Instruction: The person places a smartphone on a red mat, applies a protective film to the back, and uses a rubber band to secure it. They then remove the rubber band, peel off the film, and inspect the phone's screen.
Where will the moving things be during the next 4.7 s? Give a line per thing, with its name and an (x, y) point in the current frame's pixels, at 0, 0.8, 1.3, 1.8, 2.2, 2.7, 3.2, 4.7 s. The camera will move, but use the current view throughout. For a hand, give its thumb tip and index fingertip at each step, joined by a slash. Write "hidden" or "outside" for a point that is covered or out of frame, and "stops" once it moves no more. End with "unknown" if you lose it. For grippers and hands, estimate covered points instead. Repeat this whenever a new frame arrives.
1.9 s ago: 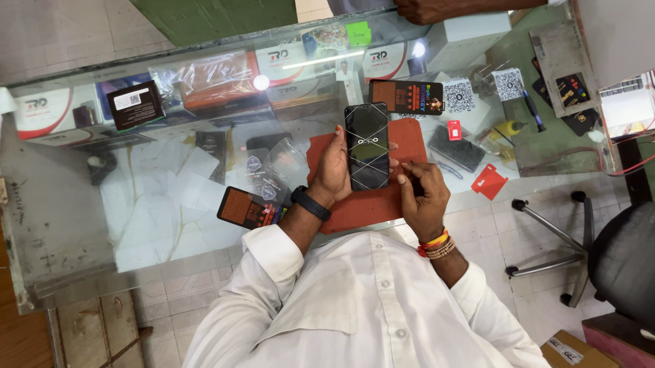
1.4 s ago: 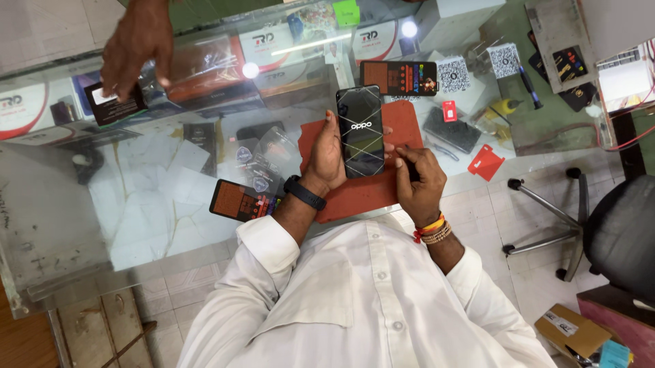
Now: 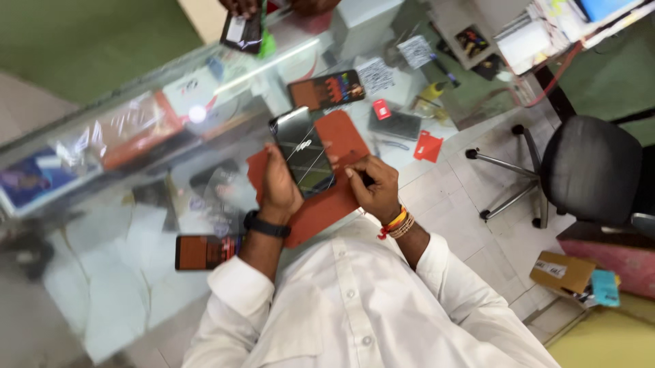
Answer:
black Oppo smartphone: (303, 151) (299, 118) (328, 112) (336, 118) (342, 121) (340, 124) (349, 131) (358, 132)
left hand: (263, 139)/(312, 126) (250, 115)/(306, 96) (282, 104)/(334, 85) (294, 109)/(350, 100) (304, 105)/(354, 99) (293, 109)/(353, 103) (305, 118)/(359, 113) (316, 118)/(375, 109)
right hand: (350, 165)/(351, 165) (402, 246)/(396, 240) unknown

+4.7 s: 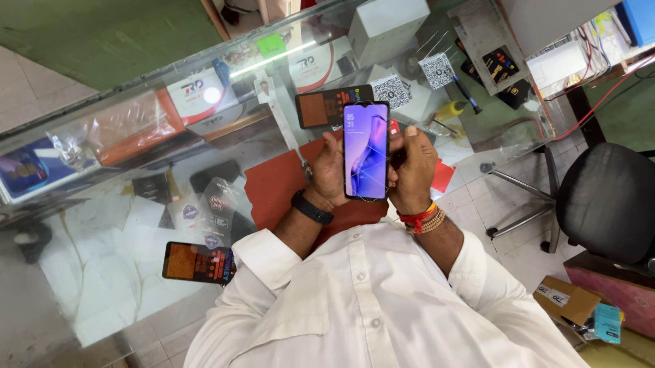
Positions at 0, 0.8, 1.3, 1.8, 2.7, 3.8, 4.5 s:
black Oppo smartphone: (365, 150) (351, 137) (352, 139) (355, 143) (340, 132) (333, 125) (336, 129)
left hand: (322, 133)/(387, 127) (314, 109)/(373, 113) (316, 107)/(370, 110) (318, 114)/(375, 120) (292, 118)/(356, 105) (287, 121)/(343, 97) (286, 121)/(351, 104)
right hand: (415, 128)/(397, 146) (369, 181)/(363, 175) (348, 205)/(345, 175) (377, 166)/(384, 129) (381, 168)/(390, 137) (355, 183)/(357, 166) (360, 172)/(371, 168)

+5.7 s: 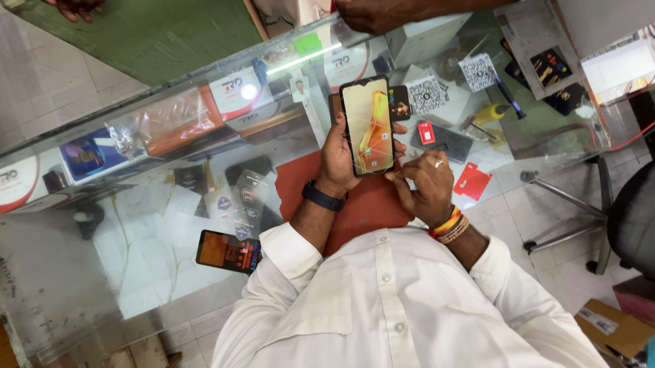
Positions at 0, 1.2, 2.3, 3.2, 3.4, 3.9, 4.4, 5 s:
black Oppo smartphone: (367, 127) (373, 133) (374, 134) (374, 133) (375, 134) (377, 135) stops
left hand: (336, 111)/(388, 105) (347, 113)/(382, 107) (349, 116)/(379, 107) (346, 115)/(386, 111) (348, 115)/(385, 109) (351, 114)/(385, 107) stops
right hand: (390, 173)/(401, 176) (374, 153)/(390, 89) (366, 158)/(381, 100) (399, 154)/(407, 152) (394, 154)/(404, 155) (394, 145)/(404, 142) (408, 141)/(406, 129) (389, 153)/(409, 108)

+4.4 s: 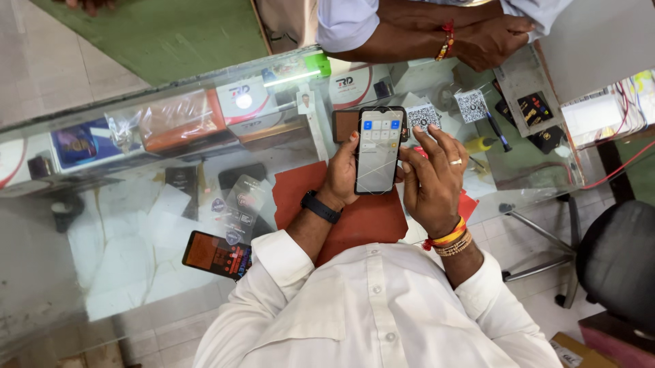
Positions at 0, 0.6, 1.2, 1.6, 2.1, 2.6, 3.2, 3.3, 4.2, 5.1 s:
black Oppo smartphone: (379, 151) (378, 151) (378, 153) (378, 152) (374, 151) (373, 150) (372, 150) (373, 150) (352, 141) (337, 134)
left hand: (353, 130)/(396, 129) (354, 131)/(396, 128) (356, 132)/(387, 128) (353, 131)/(398, 131) (349, 130)/(394, 131) (348, 130)/(392, 131) (347, 130)/(390, 131) (348, 130)/(391, 132) (325, 129)/(369, 121) (306, 128)/(350, 115)
right hand: (405, 161)/(404, 149) (386, 171)/(408, 131) (378, 166)/(403, 118) (391, 169)/(426, 120) (410, 164)/(419, 166) (398, 175)/(402, 175) (407, 179)/(400, 170) (406, 179)/(400, 170) (501, 158)/(510, 143) (401, 181)/(407, 177)

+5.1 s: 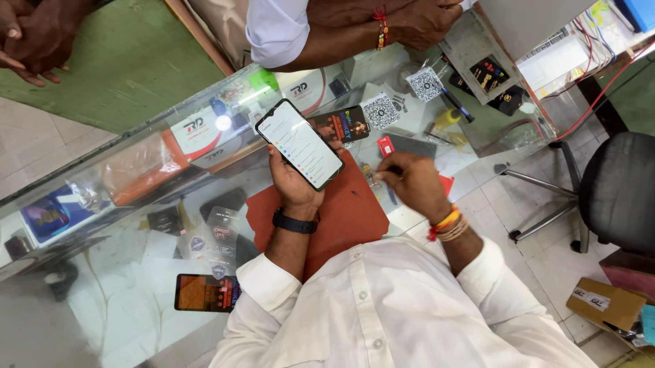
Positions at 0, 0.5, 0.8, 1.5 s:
black Oppo smartphone: (300, 144) (298, 143) (301, 145) (321, 147)
left hand: (267, 146)/(309, 122) (261, 152)/(306, 122) (262, 149)/(310, 119) (283, 136)/(335, 124)
right hand: (376, 175)/(381, 169) (390, 149)/(398, 140) (383, 149)/(390, 140) (354, 175)/(355, 168)

